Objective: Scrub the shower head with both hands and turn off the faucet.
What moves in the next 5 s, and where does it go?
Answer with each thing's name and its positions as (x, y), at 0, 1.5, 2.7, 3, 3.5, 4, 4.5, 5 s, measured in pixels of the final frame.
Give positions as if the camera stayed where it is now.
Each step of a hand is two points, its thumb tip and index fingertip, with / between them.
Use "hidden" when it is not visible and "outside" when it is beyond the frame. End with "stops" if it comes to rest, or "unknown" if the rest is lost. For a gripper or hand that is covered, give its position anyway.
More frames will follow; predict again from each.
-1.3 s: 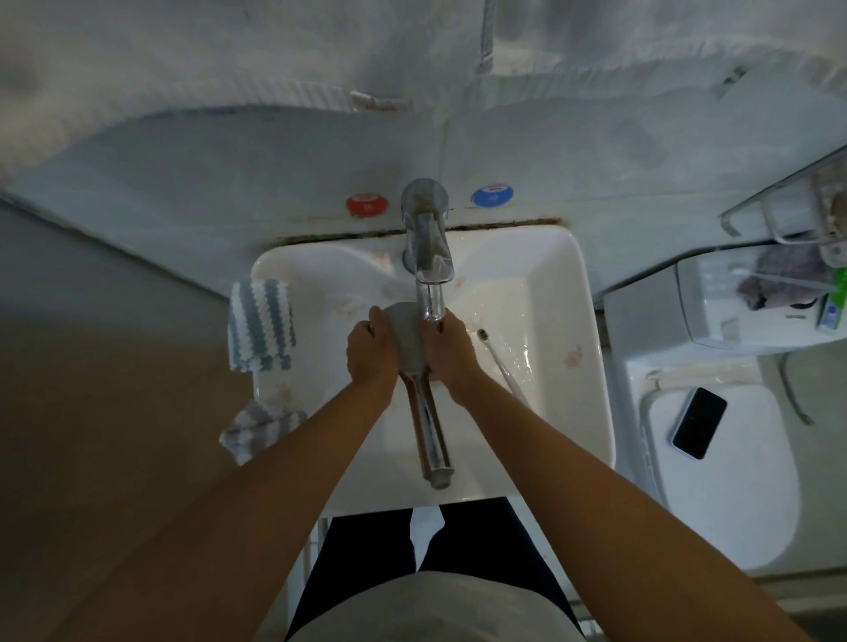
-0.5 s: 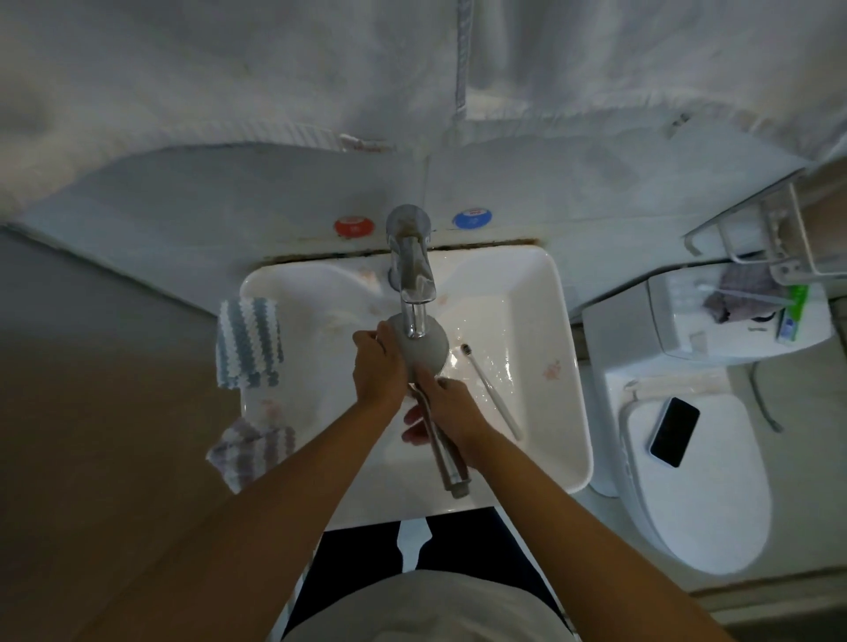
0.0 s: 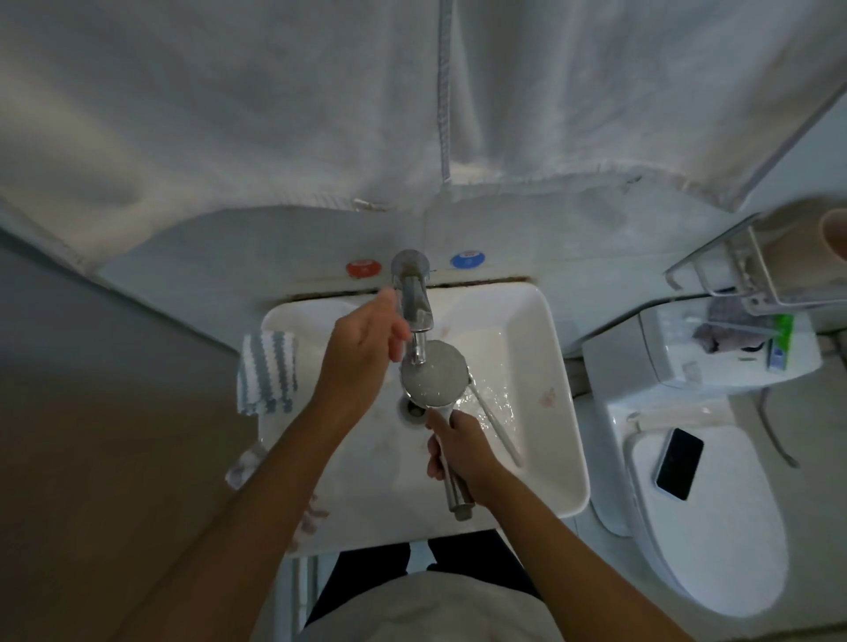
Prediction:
chrome handheld shower head: (438, 406) (489, 424) (567, 373) (584, 373) (589, 370) (499, 412) (518, 439) (618, 564)
left hand: (385, 293)/(405, 336) (390, 460)/(382, 481) (370, 497)/(362, 521) (369, 498)/(357, 522) (372, 488)/(357, 509) (390, 481)/(379, 501) (437, 489)/(430, 509) (532, 554)/(530, 589)
right hand: (432, 415)/(431, 431) (488, 442)/(495, 442) (532, 374)/(525, 395) (544, 360)/(550, 357) (542, 348)/(548, 348) (488, 420)/(481, 434) (511, 448)/(505, 467) (598, 573)/(616, 601)

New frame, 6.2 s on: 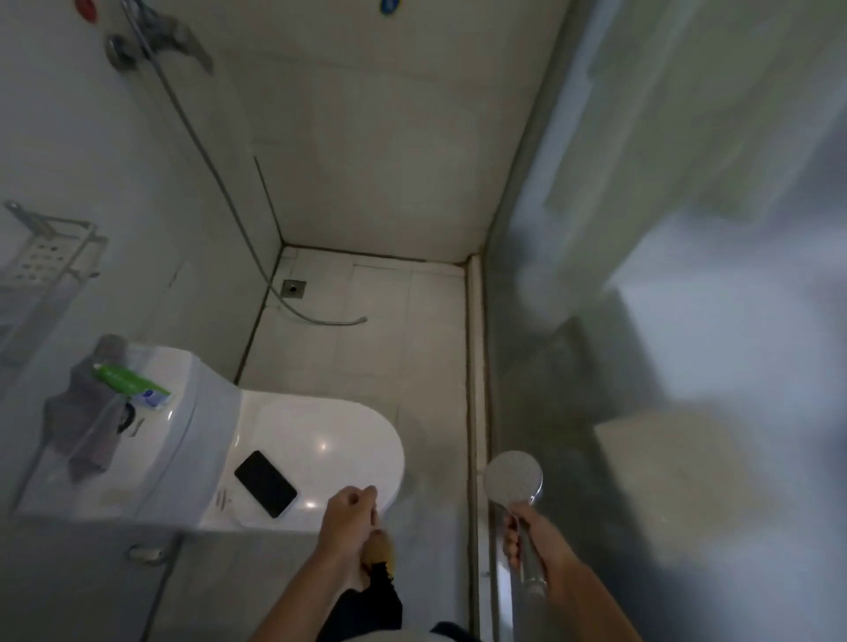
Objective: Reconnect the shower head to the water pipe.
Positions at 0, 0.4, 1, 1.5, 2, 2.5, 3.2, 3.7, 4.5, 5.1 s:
chrome handheld shower head: (519, 504) (498, 379) (457, 254) (448, 213) (420, 229) (397, 281) (391, 284) (378, 222) (380, 111) (383, 88)
gray shower hose with metal connector: (228, 201) (228, 201) (228, 201) (228, 201) (228, 201) (228, 201) (304, 289) (287, 241) (246, 109) (244, 84)
left hand: (373, 494)/(373, 513) (371, 396)/(374, 408) (382, 287)/(387, 286) (381, 229)/(386, 231) (363, 245)/(365, 247) (367, 302)/(363, 300) (363, 307)/(359, 306) (355, 219)/(354, 222) (362, 122)/(357, 113) (354, 108)/(363, 114)
right hand: (507, 513)/(509, 528) (487, 384)/(486, 391) (450, 265)/(453, 262) (442, 221)/(442, 221) (414, 233)/(413, 235) (394, 284)/(391, 287) (388, 287)/(385, 288) (372, 224)/(370, 225) (371, 112)/(368, 114) (372, 89)/(371, 92)

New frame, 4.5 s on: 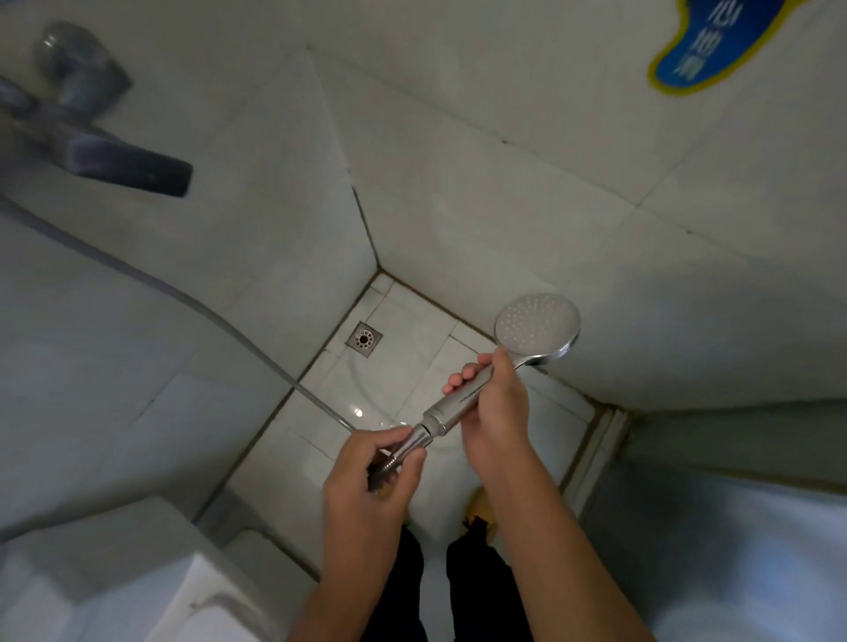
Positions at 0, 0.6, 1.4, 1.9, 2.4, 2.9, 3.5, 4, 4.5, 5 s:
chrome handheld shower head: (510, 360) (526, 366) (518, 382) (526, 397) (525, 401) (527, 405) (532, 406) (542, 394) (545, 383) (538, 382)
gray shower hose with metal connector: (203, 310) (165, 308) (133, 322) (145, 322) (143, 319) (143, 325) (148, 327) (139, 328) (148, 330) (134, 342)
left hand: (420, 454)/(413, 437) (395, 461)/(411, 484) (390, 469)/(415, 494) (416, 483)/(402, 465) (395, 463)/(407, 475) (418, 480)/(406, 467) (421, 467)/(422, 441) (438, 485)/(426, 492) (447, 479)/(436, 498) (453, 479)/(453, 528)
right hand: (490, 349)/(478, 359) (496, 357)/(487, 366) (488, 373)/(478, 382) (497, 385)/(491, 388) (497, 388)/(491, 394) (499, 392)/(492, 397) (504, 396)/(498, 405) (514, 380)/(505, 393) (514, 371)/(505, 386) (501, 375)/(503, 396)

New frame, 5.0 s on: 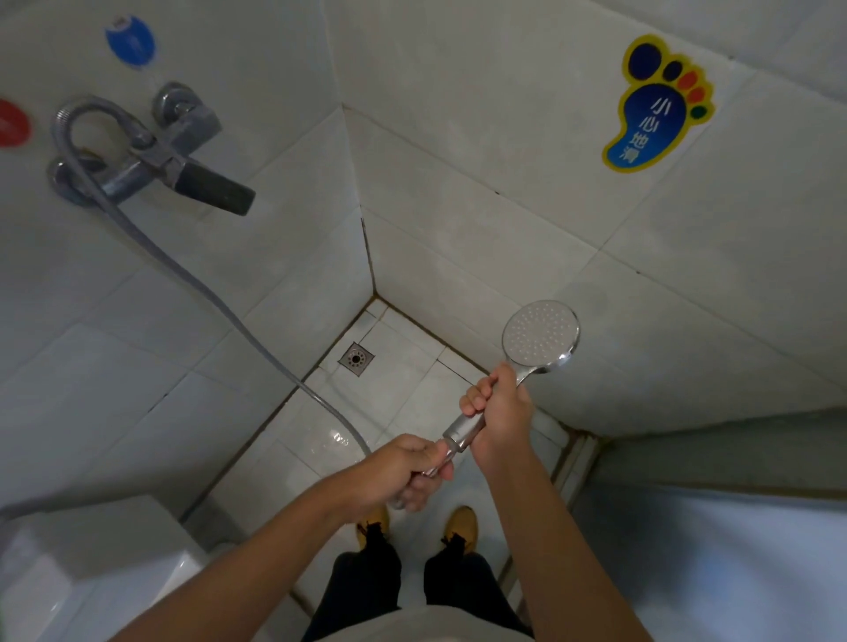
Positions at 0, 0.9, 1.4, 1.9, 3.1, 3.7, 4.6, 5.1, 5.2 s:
chrome handheld shower head: (517, 372) (536, 382) (511, 354) (513, 351) (528, 338) (520, 333) (498, 333) (527, 333) (535, 340)
gray shower hose with metal connector: (229, 314) (229, 310) (252, 304) (236, 307) (244, 301) (257, 299) (251, 303) (240, 302) (237, 299)
left hand: (450, 442)/(450, 477) (460, 448)/(445, 450) (459, 459)/(438, 467) (449, 430)/(471, 455) (462, 427)/(449, 432) (455, 424)/(456, 442) (469, 422)/(467, 448) (445, 418)/(452, 432) (454, 406)/(452, 422)
right hand: (489, 368)/(491, 381) (512, 378)/(507, 384) (482, 352)/(488, 371) (485, 346)/(491, 365) (498, 333)/(499, 352) (489, 327)/(490, 348) (475, 325)/(480, 342) (500, 323)/(497, 344) (510, 328)/(506, 342)

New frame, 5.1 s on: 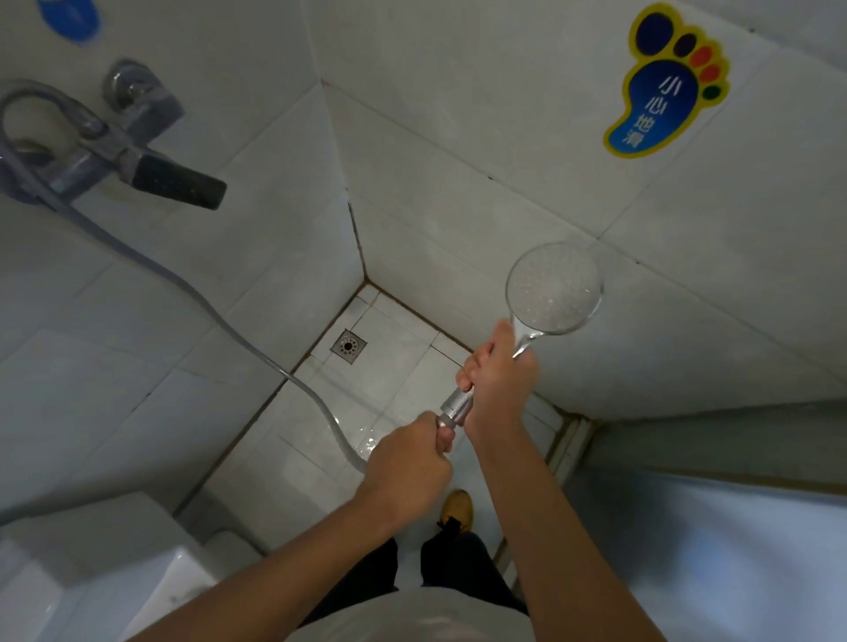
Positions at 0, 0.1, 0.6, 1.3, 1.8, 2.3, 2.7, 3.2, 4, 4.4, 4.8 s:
chrome handheld shower head: (523, 338) (531, 345) (530, 344) (504, 307) (514, 327) (503, 304) (545, 315) (566, 310) (496, 333) (522, 329) (518, 334)
gray shower hose with metal connector: (212, 311) (208, 309) (231, 307) (216, 315) (213, 319) (205, 331) (205, 323) (225, 296) (189, 319) (217, 279) (188, 314)
left hand: (437, 427)/(444, 442) (446, 416)/(444, 432) (459, 418)/(447, 455) (453, 397)/(441, 448) (455, 423)/(446, 450) (489, 450)/(449, 456) (452, 414)/(463, 411) (458, 410)/(452, 396) (442, 369)/(448, 353) (453, 380)/(453, 346) (441, 373)/(446, 355)
right hand: (494, 326)/(490, 350) (504, 331)/(500, 347) (502, 340)/(503, 348) (477, 296)/(483, 315) (481, 320)/(484, 345) (467, 307)/(484, 331) (509, 307)/(519, 334) (528, 296)/(531, 322) (458, 335)/(457, 347) (469, 331)/(477, 340) (465, 339)/(485, 339)

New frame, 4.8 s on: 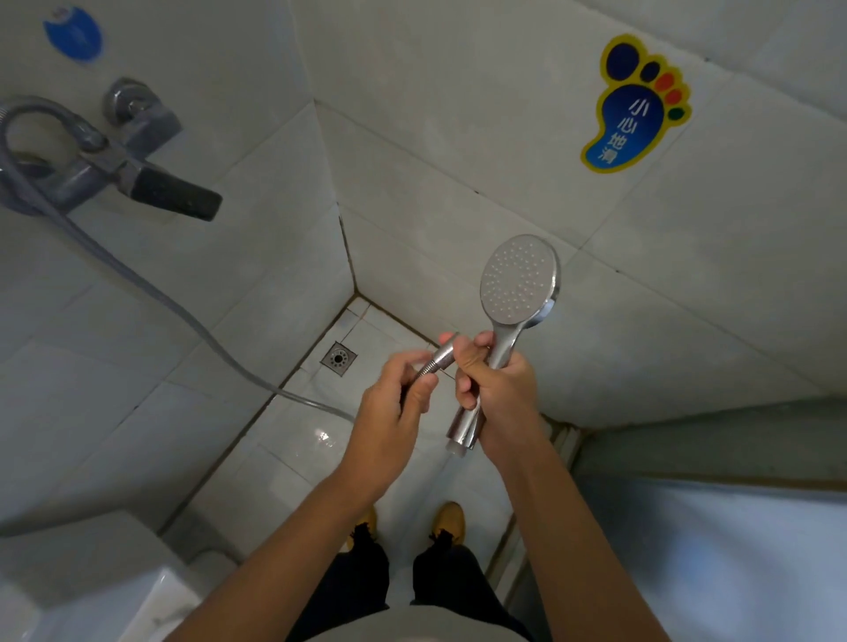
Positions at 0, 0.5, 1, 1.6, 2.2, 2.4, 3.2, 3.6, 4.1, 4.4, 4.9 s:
chrome handheld shower head: (504, 336) (493, 339) (578, 307) (572, 297) (562, 293) (562, 290) (579, 298) (584, 308) (579, 323) stops
gray shower hose with metal connector: (187, 318) (185, 312) (211, 295) (197, 315) (214, 299) (204, 311) (210, 305) (202, 322) (203, 329) (206, 324) (203, 335)
left hand: (432, 374)/(436, 357) (423, 359)/(425, 344) (413, 381)/(424, 377) (408, 371)/(438, 368) (412, 362)/(447, 367) (415, 371)/(444, 368) (415, 378)/(443, 390) (422, 395)/(442, 400) (429, 417)/(445, 395) (430, 419)/(443, 393) (440, 418)/(439, 405)
right hand: (454, 341)/(474, 341) (446, 340)/(454, 351) (573, 281)/(549, 305) (570, 267)/(541, 292) (561, 262)/(530, 287) (558, 259)/(526, 287) (564, 271)/(521, 293) (568, 280)/(532, 298) (568, 296)/(525, 323) stops

